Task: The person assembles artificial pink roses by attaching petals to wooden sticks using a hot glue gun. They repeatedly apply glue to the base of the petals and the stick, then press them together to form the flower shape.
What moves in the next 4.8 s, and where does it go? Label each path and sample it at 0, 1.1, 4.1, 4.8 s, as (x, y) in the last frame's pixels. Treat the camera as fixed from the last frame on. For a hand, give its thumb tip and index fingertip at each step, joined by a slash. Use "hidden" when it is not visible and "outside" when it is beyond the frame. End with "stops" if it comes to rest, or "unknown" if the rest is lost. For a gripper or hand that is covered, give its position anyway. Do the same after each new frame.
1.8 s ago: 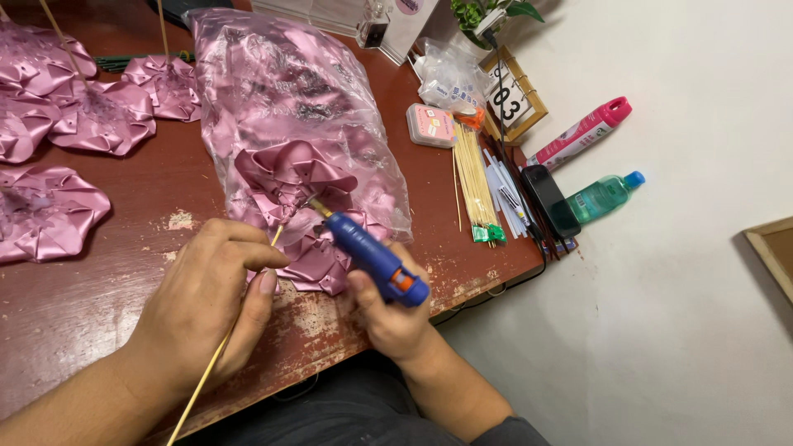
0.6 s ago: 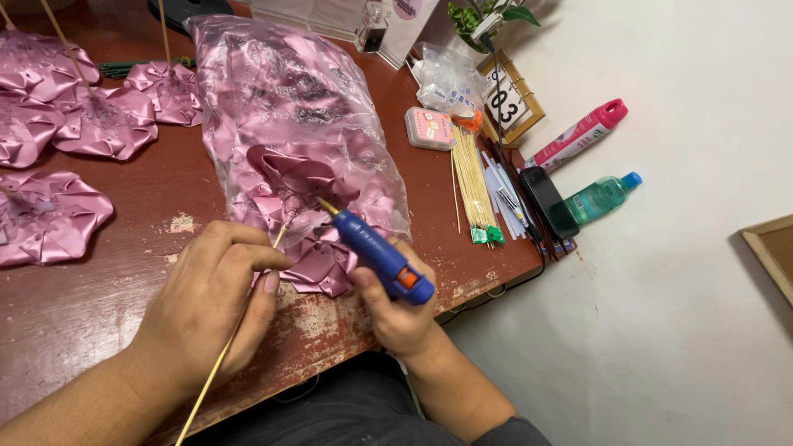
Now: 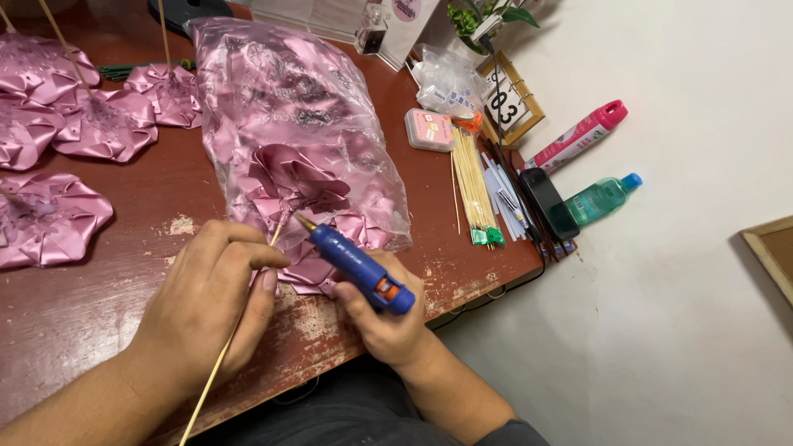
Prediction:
blue hot glue gun: (357, 266) (377, 267) (462, 240) (434, 260)
pink satin rose on a stick: (297, 183) (297, 182) (256, 160) (284, 173)
translucent glue stick: hidden hidden (526, 279) (521, 354)
left hand: (270, 277)/(278, 257) (269, 276)/(276, 257) (221, 239)/(237, 228) (257, 264)/(261, 244)
right hand: (341, 288)/(349, 265) (354, 281)/(362, 274) (488, 250)/(493, 247) (413, 277)/(423, 261)

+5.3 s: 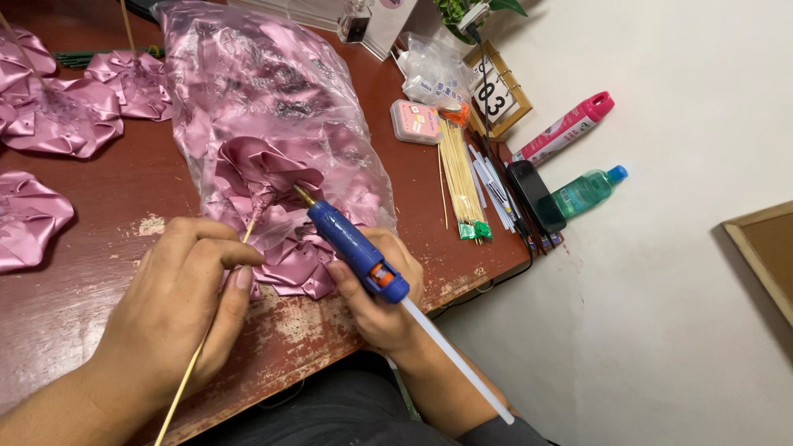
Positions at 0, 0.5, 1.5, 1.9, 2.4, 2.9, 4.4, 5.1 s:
blue hot glue gun: (356, 250) (331, 257) (356, 242) (359, 245) (341, 250) (349, 247) (331, 257) (334, 256)
translucent glue stick: (457, 361) (441, 363) (459, 349) (459, 351) (449, 345) (451, 343) (448, 338) (454, 329)
right hand: (333, 267)/(345, 247) (314, 276)/(329, 267) (333, 260)/(347, 249) (332, 266)/(347, 264) (321, 268)/(341, 268) (328, 264)/(350, 271) (315, 276)/(326, 261) (318, 278)/(324, 263)

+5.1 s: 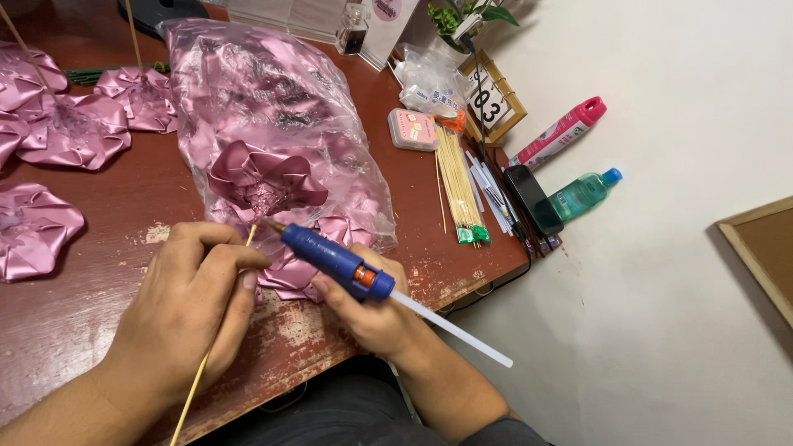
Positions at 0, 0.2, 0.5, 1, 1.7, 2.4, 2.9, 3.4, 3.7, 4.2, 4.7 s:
blue hot glue gun: (335, 260) (335, 262) (335, 261) (337, 256) (356, 245) (350, 239) (355, 236) (348, 255) (358, 262) (387, 247) (390, 246)
pink satin rose on a stick: (266, 181) (262, 181) (263, 183) (267, 182) (266, 181) (262, 182) (260, 180) (255, 178) (247, 173) (240, 207) (134, 171)
translucent glue stick: (451, 328) (454, 328) (453, 329) (455, 318) (465, 323) (452, 330) (453, 331) (448, 333) (450, 333) (466, 314) (468, 312)
left hand: (249, 282)/(258, 257) (248, 285)/(259, 258) (248, 287)/(260, 259) (246, 285)/(262, 258) (248, 285)/(262, 257) (249, 284)/(258, 258) (249, 282)/(257, 258) (248, 276)/(255, 252) (244, 270)/(252, 249) (219, 250)/(223, 223) (81, 173)/(90, 148)
right hand: (320, 281)/(325, 267) (318, 284)/(322, 269) (317, 284)/(323, 266) (322, 278)/(324, 259) (336, 264)/(337, 237) (327, 256)/(343, 259) (334, 253)/(342, 246) (327, 271)/(327, 262) (336, 278)/(334, 260) (371, 260)/(358, 244) (374, 256)/(359, 253)

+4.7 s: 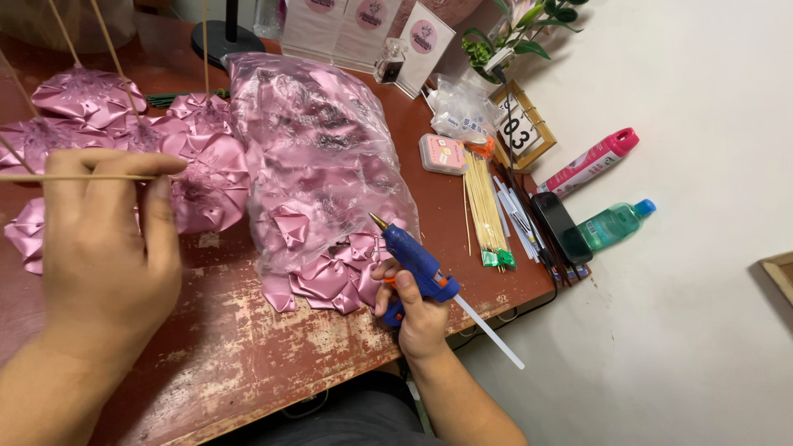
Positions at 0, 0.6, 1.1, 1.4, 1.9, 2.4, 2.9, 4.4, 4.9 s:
pink satin rose on a stick: (202, 183) (198, 217) (203, 218) (204, 219) (199, 218) (198, 219) (197, 216) (187, 221) (187, 221)
pink satin rose on a stick: (27, 233) (27, 233) (27, 233) (27, 233) hidden hidden hidden hidden (95, 233)
left hand: (162, 183)/(171, 162) (170, 188)/(174, 168) (182, 189)/(187, 176) (189, 193)/(196, 179) (176, 183)/(174, 164) (174, 180)/(175, 165) (185, 195)/(185, 181) unknown

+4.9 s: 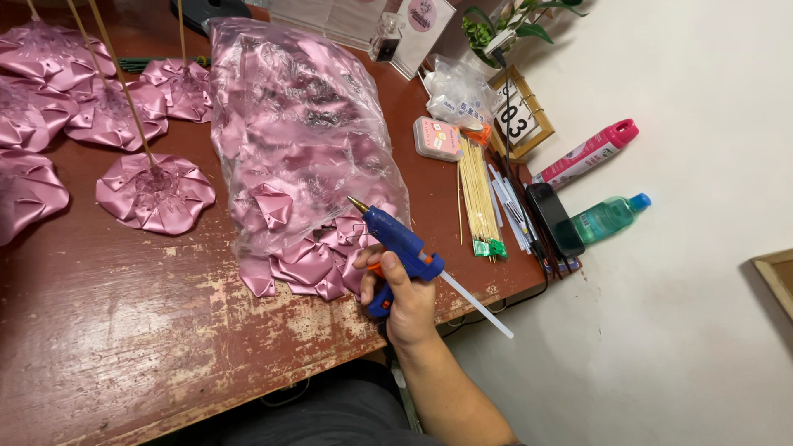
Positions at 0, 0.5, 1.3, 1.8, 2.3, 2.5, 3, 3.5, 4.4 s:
blue hot glue gun: (399, 244) (399, 245) (396, 244) (396, 244) (432, 245) (476, 259) (456, 241) stops
pink satin rose on a stick: (155, 192) (155, 192) (160, 193) (132, 187) stops
translucent glue stick: (477, 305) (479, 306) (475, 304) (475, 303) (491, 331) (512, 356) (520, 280) stops
right hand: (386, 253)/(369, 260) (386, 255)/(369, 253) (383, 255)/(366, 256) (383, 255)/(365, 262) (408, 249)/(400, 246) (451, 259)/(455, 251) (438, 248)/(439, 238) (511, 257)/(507, 252) (513, 267)/(515, 268)

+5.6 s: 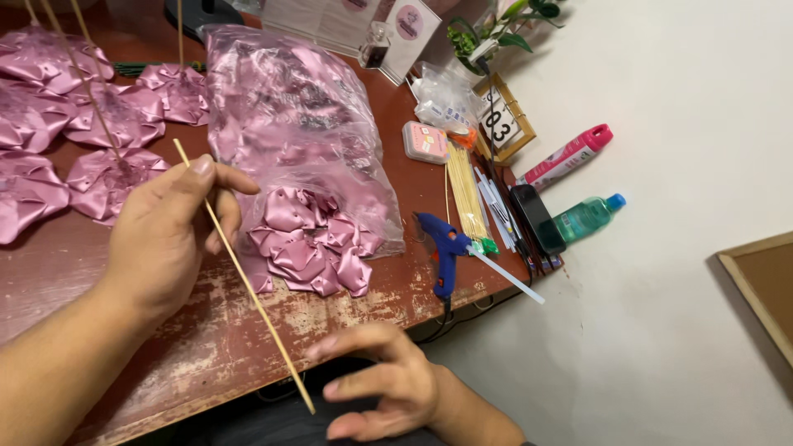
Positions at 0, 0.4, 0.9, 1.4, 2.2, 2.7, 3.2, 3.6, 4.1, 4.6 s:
wooden skewer: (244, 276) (236, 255) (255, 256) (282, 291) (304, 322) (303, 309) (300, 299) (296, 310) (290, 305) (282, 287)
pink satin petal: (354, 275) (351, 274) (353, 272) (371, 257) (345, 278) (349, 278) (354, 262) (347, 280) (344, 259) (335, 232)
left hand: (207, 160)/(252, 193) (203, 158)/(237, 174) (258, 214)/(273, 214) (288, 249)/(310, 265) (327, 301)/(346, 301) (315, 284)/(342, 280) (309, 272)/(341, 245) (314, 270)/(346, 278) (308, 259)/(341, 265) (285, 237)/(321, 235)
right hand: (334, 432)/(332, 392) (348, 295)/(360, 270) (363, 278)/(364, 272) (381, 273)/(387, 275) (356, 280)/(356, 272) (359, 285)/(368, 277) (361, 272)/(372, 262) (361, 286)/(363, 283) (396, 327)/(391, 325) (470, 289)/(475, 274)

